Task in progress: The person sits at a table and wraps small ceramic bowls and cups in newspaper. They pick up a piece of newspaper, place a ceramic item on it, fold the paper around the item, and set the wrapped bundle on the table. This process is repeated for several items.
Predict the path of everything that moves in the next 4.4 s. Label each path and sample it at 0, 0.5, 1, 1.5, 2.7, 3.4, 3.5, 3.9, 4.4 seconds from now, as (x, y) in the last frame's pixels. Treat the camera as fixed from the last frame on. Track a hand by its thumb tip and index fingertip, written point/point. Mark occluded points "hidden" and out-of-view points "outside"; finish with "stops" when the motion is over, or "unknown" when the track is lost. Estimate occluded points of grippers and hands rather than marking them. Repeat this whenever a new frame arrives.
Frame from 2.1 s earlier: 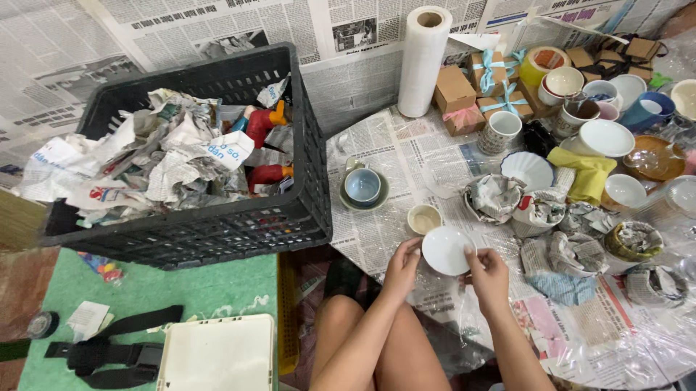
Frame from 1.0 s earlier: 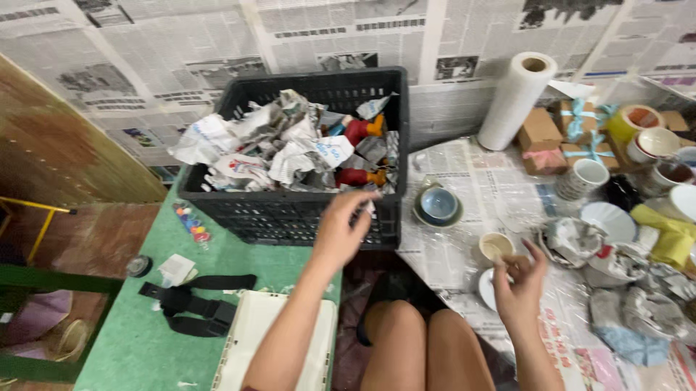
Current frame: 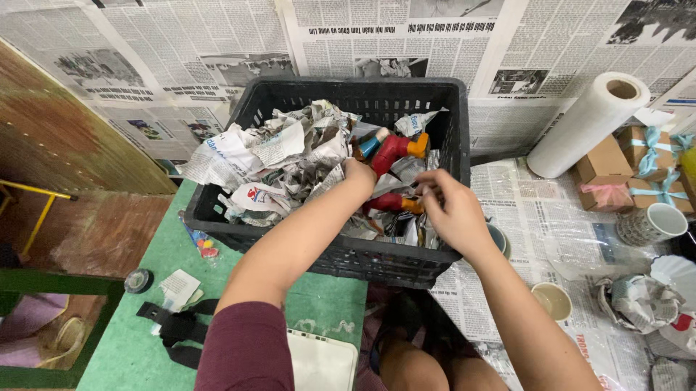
newspaper sheet with green print: hidden hidden hidden hidden hidden (428, 172) (430, 176) (447, 285) (488, 358)
left hand: (369, 186)/(367, 179) (449, 196)/(448, 174) (414, 203)/(411, 184) (400, 213)/(405, 197) (381, 157)/(386, 135) (406, 174)/(409, 166) (400, 151)/(405, 152) (422, 287)/(421, 281) (470, 381)/(451, 358)
right hand: (427, 191)/(423, 180) (455, 175)/(457, 165) (439, 179)/(444, 171) (437, 181)/(441, 175) (413, 238)/(412, 228) (447, 174)/(451, 165) (454, 179)/(454, 173) (471, 285)/(456, 276) (507, 364)/(496, 354)

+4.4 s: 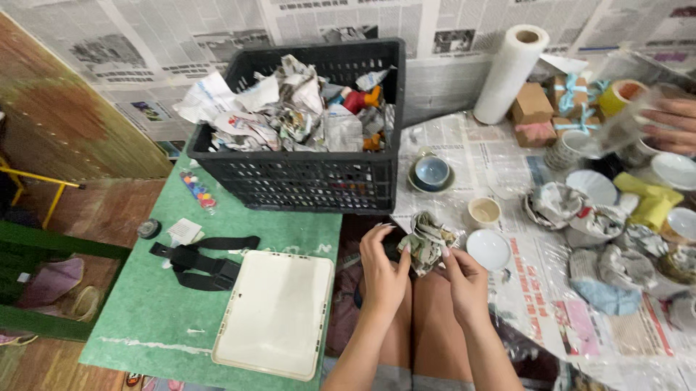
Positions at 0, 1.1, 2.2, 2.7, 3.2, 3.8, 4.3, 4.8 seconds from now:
newspaper sheet with green print: (426, 241) (450, 275) (434, 272) (453, 279) (443, 304) (416, 302) stops
left hand: (406, 246)/(391, 230) (430, 305)/(428, 302) (409, 293)/(391, 264) (450, 336)/(433, 292) (373, 281)/(372, 277) (366, 286)/(349, 264) (461, 330)/(446, 281) (465, 337)/(451, 282)
right hand: (447, 254)/(440, 251) (463, 295)/(467, 281) (480, 293)/(479, 293) (498, 296)/(495, 294) (535, 286)/(536, 285) (467, 282)/(491, 272) (477, 274)/(480, 266) (504, 255)/(495, 258)

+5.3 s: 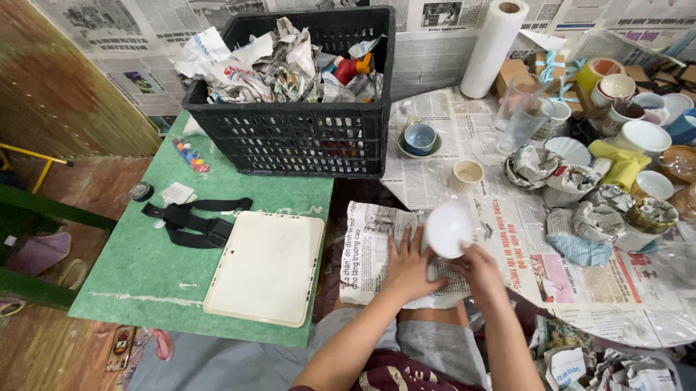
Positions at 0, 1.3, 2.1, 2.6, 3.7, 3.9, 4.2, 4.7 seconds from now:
small white saucer: (449, 229) (401, 255) hidden hidden hidden hidden hidden hidden
newspaper sheet with green print: (402, 256) (401, 263) (421, 260) (403, 258) (400, 248) (399, 246) (400, 248) (406, 261)
left hand: (449, 281)/(435, 238) (354, 239)/(351, 241) (401, 269)/(408, 266) (375, 271)/(382, 257) (394, 269)/(381, 249) (395, 256)/(353, 220) (405, 250)/(388, 206) (408, 251)/(408, 240)
right hand: (464, 241)/(455, 244) (421, 250)/(423, 250) (451, 258)/(460, 262) (425, 288)/(410, 257) (409, 271)/(411, 261) (407, 265)/(410, 252) (410, 262)/(412, 253) (412, 267)/(409, 259)

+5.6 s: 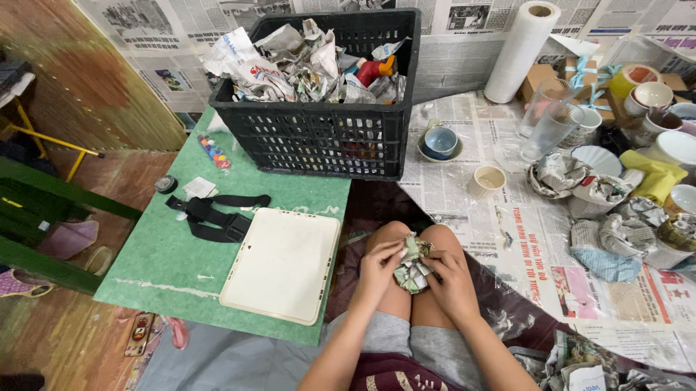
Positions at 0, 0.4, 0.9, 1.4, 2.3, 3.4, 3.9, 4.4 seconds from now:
newspaper sheet with green print: (413, 264) (413, 264) (414, 268) (413, 263) (416, 264) (422, 244) (425, 250) (464, 248)
left hand: (401, 253)/(403, 243) (407, 257)/(409, 242) (406, 262)/(415, 245) (412, 285)/(411, 261) (413, 276)/(416, 245) (408, 237)/(412, 233) (395, 242)/(411, 242) (446, 233)/(451, 240)
right hand: (427, 275)/(424, 259) (420, 275)/(418, 261) (419, 277)/(420, 263) (423, 277)/(422, 259) (420, 291)/(415, 268) (455, 237)/(440, 229) (446, 239)/(436, 229) (487, 241)/(476, 238)

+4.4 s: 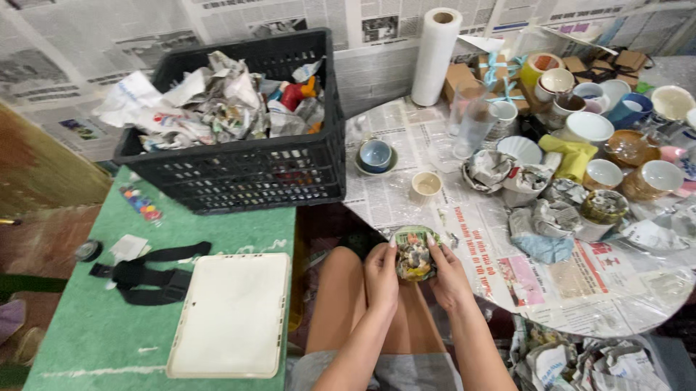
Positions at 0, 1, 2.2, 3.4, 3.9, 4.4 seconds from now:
newspaper sheet with green print: (414, 253) (564, 226) (555, 220) stops
white ceramic saucer: (588, 126) (588, 126) (588, 126) (593, 131) (518, 188) (448, 229)
left hand: (394, 242)/(400, 248) (493, 249)/(495, 243) (532, 240)/(530, 219) (482, 231)/(491, 231) (460, 226)/(474, 232) (428, 223)/(424, 214)
right hand: (434, 242)/(424, 240) (592, 221)/(595, 228) (566, 232)/(578, 230) (596, 137)/(576, 137) (523, 219)/(508, 224) (448, 247)/(436, 253)

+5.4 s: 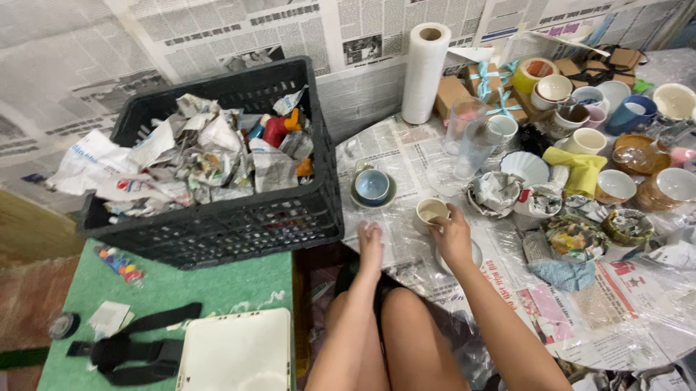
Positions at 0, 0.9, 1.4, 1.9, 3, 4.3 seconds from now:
small beige cup: (432, 214) (463, 206) (450, 200) (444, 192) stops
blue cup on green saucer: (372, 187) (420, 168) (426, 160) stops
folded grey newspaper piece: (272, 168) (272, 168) (272, 168) (272, 168) (294, 187) (300, 198)
left hand: (376, 222)/(366, 211) (410, 176)/(406, 173) (416, 197)/(400, 184) (269, 178)/(272, 163) (314, 170)/(309, 157) (262, 221)/(261, 206)
right hand: (428, 226)/(430, 217) (456, 229)/(458, 219) (441, 217)/(446, 213) (338, 160)/(338, 146) (286, 117)/(281, 118) (313, 200)/(301, 189)

